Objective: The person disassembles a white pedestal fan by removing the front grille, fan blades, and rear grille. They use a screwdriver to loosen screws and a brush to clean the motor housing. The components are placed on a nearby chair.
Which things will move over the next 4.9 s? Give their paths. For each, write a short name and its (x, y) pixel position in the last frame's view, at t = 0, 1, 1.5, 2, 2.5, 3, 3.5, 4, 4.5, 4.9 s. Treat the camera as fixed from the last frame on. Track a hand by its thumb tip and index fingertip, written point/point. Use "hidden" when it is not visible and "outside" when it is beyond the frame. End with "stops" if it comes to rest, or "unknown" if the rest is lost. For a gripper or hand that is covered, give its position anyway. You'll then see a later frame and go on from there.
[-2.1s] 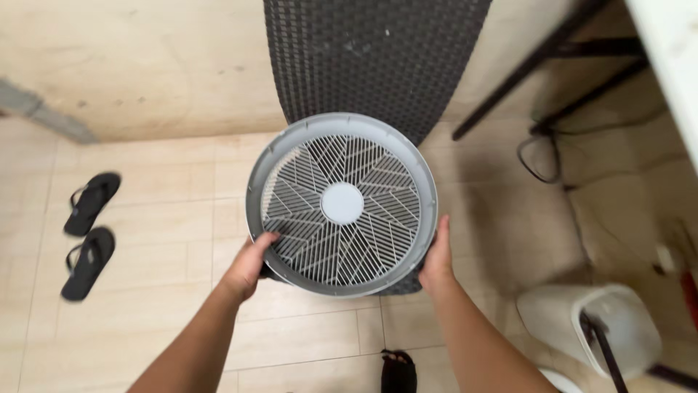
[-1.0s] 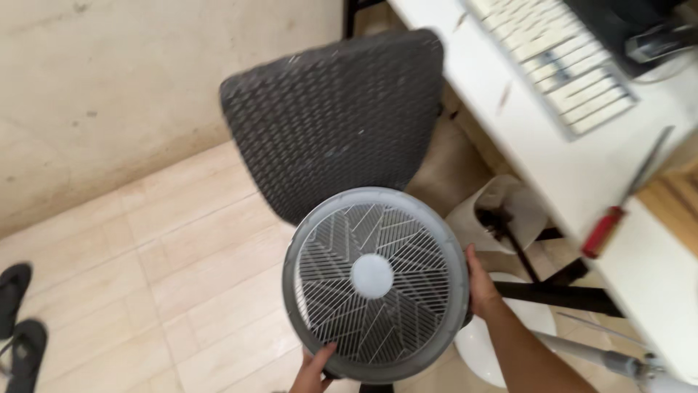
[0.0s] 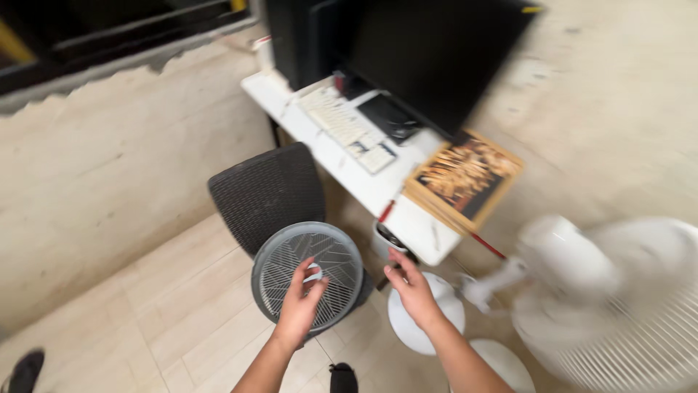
dark blue-gray blade cap: hidden outside outside (688, 334) hidden hidden hidden hidden hidden hidden
white round rear fan grille: (594, 327) (594, 327) (670, 291) outside outside stops
left hand: (325, 282)/(314, 262) outside outside outside outside (646, 323)/(639, 287) (610, 317)/(606, 289) (616, 320)/(609, 296) stops
right hand: (388, 272)/(391, 250) outside (653, 332)/(640, 321) (621, 296)/(600, 297) (612, 294)/(598, 283) (600, 297)/(585, 293) (609, 302)/(600, 300) (604, 298)/(603, 300) (577, 286)/(566, 280) (613, 298)/(607, 296)

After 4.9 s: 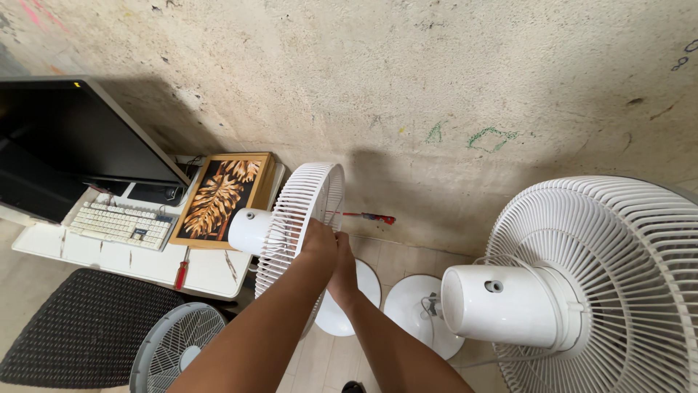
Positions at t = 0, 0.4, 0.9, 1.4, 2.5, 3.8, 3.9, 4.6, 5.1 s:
clear plastic fan blade: hidden hidden hidden hidden (328, 254) (178, 386) (117, 390) (83, 387) (144, 376)
dark blue-gray blade cap: hidden hidden (345, 253) hidden (344, 259) outside outside hidden hidden
white round rear fan grille: (301, 229) (301, 229) (301, 229) (301, 229) (306, 248) (284, 253) stops
left hand: (330, 260)/(329, 240) (328, 255)/(323, 236) (328, 253)/(321, 235) (332, 254)/(323, 237) (316, 239)/(301, 197) (166, 387)/(177, 389) outside outside outside
right hand: (321, 246)/(326, 242) (360, 229)/(350, 231) (352, 235)/(341, 235) (322, 261)/(331, 231) (332, 271)/(342, 226) outside/(176, 321) outside/(109, 334) outside/(88, 358) (152, 387)/(144, 357)

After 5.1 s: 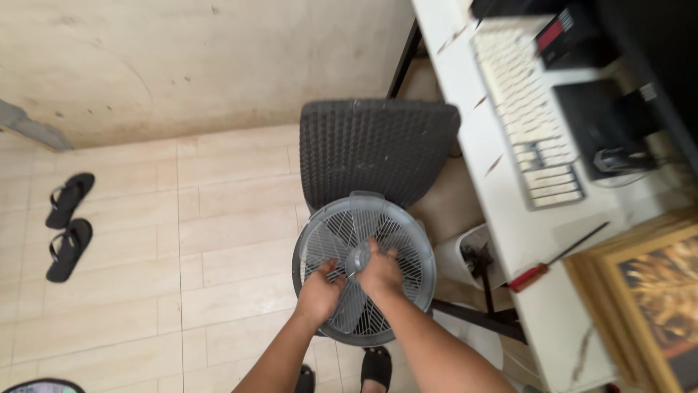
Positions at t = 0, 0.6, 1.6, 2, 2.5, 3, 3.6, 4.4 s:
dark blue-gray blade cap: hidden (396, 257) hidden hidden (479, 354) stops
left hand: (341, 277)/(331, 259) (344, 277)/(340, 267) outside outside outside outside outside outside
right hand: (356, 278)/(374, 235) (383, 257)/(390, 254) outside outside outside outside outside outside

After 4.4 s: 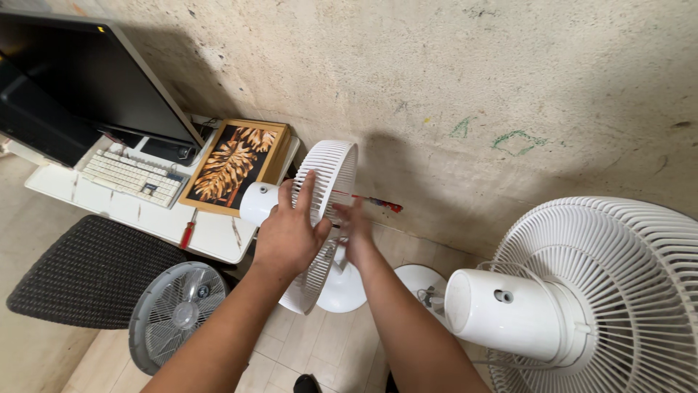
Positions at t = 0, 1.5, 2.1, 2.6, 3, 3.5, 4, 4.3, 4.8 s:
left hand: (327, 223)/(307, 171) (324, 223)/(306, 173) (330, 229)/(311, 176) (327, 235)/(309, 179) (325, 235)/(307, 181) (322, 232)/(303, 180) (321, 236)/(304, 183) (324, 234)/(306, 182) (327, 240)/(311, 186)
right hand: (360, 196)/(334, 208) (314, 219)/(309, 212) (318, 214)/(314, 220) (318, 229)/(318, 216) (324, 219)/(310, 217) (329, 227)/(326, 220) (327, 222)/(325, 216) (332, 227)/(336, 216) (323, 235)/(327, 216)

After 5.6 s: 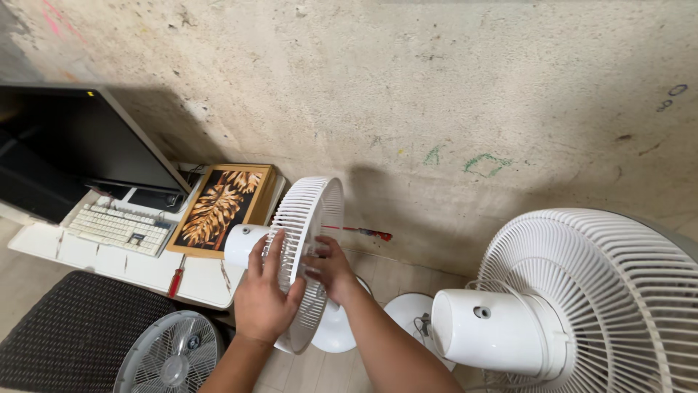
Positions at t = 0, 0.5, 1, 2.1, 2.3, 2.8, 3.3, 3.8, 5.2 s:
white round rear fan grille: (305, 262) (314, 260) (337, 263) (212, 352) (154, 385) outside outside outside (206, 372)
white plastic grille lock nut: (313, 253) (324, 248) (380, 275) (211, 349) (153, 370) (175, 362) (191, 360) (175, 363) hidden
left hand: (301, 278)/(279, 229) (303, 282)/(279, 234) (332, 297)/(310, 247) outside outside outside outside outside outside
right hand: (307, 256)/(316, 240) (319, 258)/(328, 239) (370, 278)/(384, 265) (210, 349)/(203, 333) (152, 365)/(145, 354) (166, 367)/(174, 350) (198, 366)/(191, 352) (177, 367)/(170, 355) (161, 340)/(180, 335)

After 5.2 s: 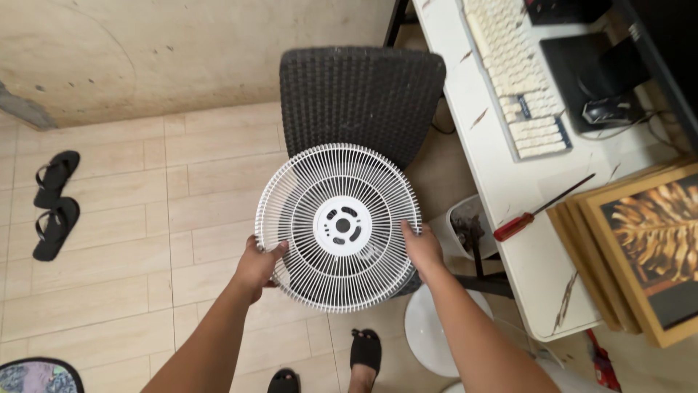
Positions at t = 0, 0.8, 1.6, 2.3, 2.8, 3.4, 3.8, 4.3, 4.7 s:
white round rear fan grille: (341, 226) (349, 201) stops
left hand: (286, 242)/(266, 236) (332, 268)/(336, 252) (618, 165)/(609, 163) outside outside outside (677, 167)/(673, 185) outside outside
right hand: (404, 219)/(409, 227) (420, 251)/(422, 239) outside outside outside outside outside outside outside

